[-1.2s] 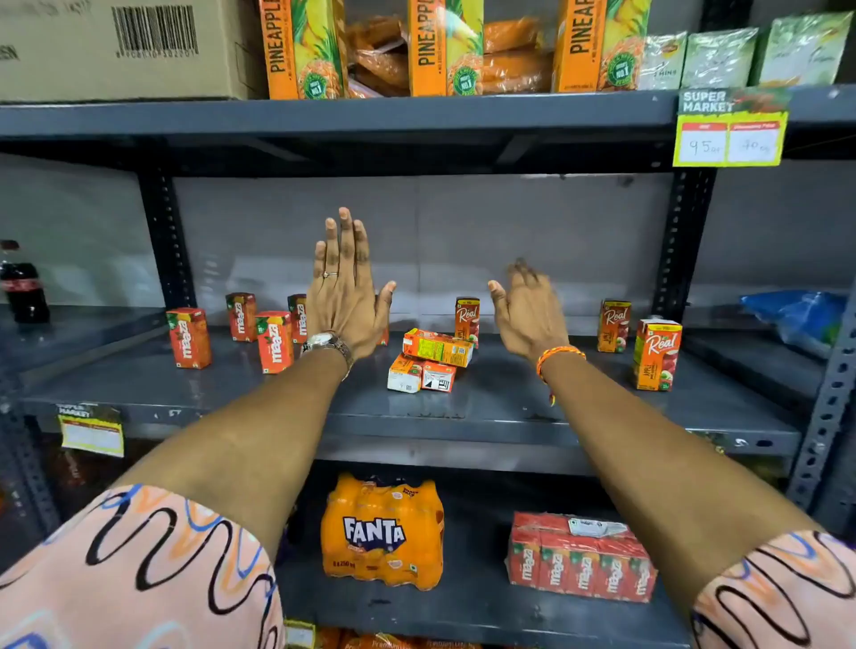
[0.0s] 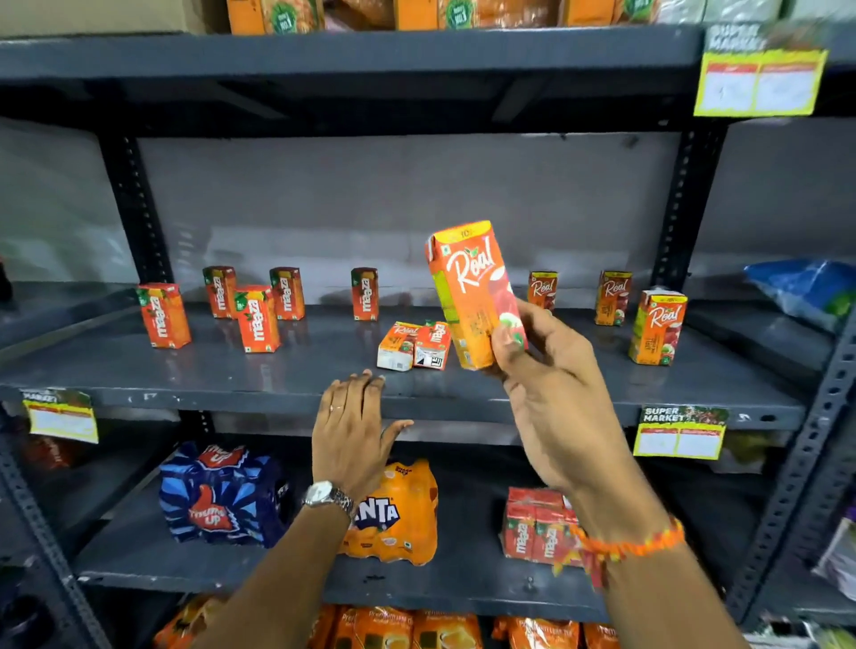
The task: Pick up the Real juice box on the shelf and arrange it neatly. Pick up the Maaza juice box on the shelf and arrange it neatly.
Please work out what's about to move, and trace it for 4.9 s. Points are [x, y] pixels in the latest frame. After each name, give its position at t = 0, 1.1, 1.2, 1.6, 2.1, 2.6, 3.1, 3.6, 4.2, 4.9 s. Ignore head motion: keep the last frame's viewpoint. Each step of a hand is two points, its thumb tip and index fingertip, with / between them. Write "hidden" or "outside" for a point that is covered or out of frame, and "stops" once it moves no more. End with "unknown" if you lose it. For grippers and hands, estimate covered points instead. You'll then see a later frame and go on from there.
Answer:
orange Real juice box: [475, 294] [569, 323] stops
red Maaza juice box: [432, 345] [432, 345] [432, 345] [429, 343] [415, 343] [460, 266] [503, 266] [328, 300] [328, 320] [331, 321]
left hand: [405, 416]/[372, 386] [403, 417]/[371, 384] [403, 418]/[371, 385] [401, 415]/[372, 384] [401, 414]/[372, 385] [401, 410]/[373, 386] [403, 413]/[374, 386] [296, 414]/[287, 381] [284, 418]/[288, 380] [298, 412]/[288, 382]
right hand: [496, 324]/[486, 296] [565, 348]/[582, 338] [565, 344]/[601, 328] [425, 335]/[455, 343] [430, 338]/[434, 345] [476, 303]/[479, 280] [489, 313]/[497, 283] [333, 327]/[333, 317] [344, 325]/[363, 315] [392, 341]/[393, 353]

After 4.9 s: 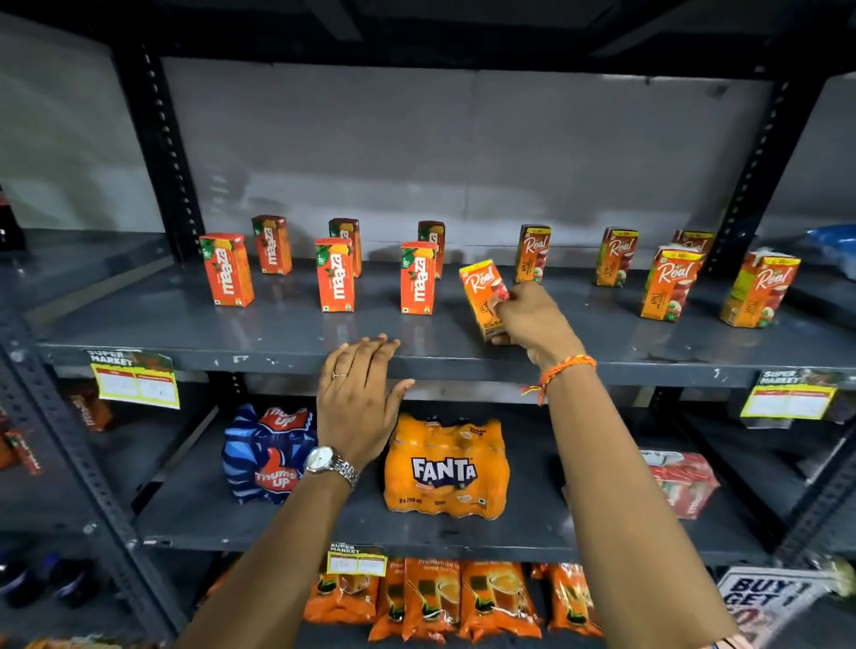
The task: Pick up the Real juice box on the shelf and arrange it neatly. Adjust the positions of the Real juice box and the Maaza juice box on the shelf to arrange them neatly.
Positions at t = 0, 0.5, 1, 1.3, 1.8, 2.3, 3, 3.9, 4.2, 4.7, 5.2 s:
orange Real juice box: [487, 298] [642, 222] [580, 260] [561, 281] [563, 282] [573, 281] stops
left hand: [404, 374]/[388, 343] [496, 392]/[478, 341] [510, 375]/[483, 344] [511, 376]/[485, 343] [564, 318]/[512, 282] [571, 311]/[559, 305] [580, 330]/[529, 319] [572, 374]/[540, 333] [557, 387]/[543, 335] [561, 377]/[550, 332] [340, 311]/[325, 278]
right hand: [497, 301]/[492, 313] [656, 237]/[643, 219] [575, 280]/[578, 265] [559, 301]/[564, 285] [665, 304]/[730, 279] [661, 314]/[655, 298] [732, 298]/[751, 283] [715, 303]/[812, 271] [641, 309]/[677, 313] [653, 302]/[719, 278] [413, 307]/[419, 277]

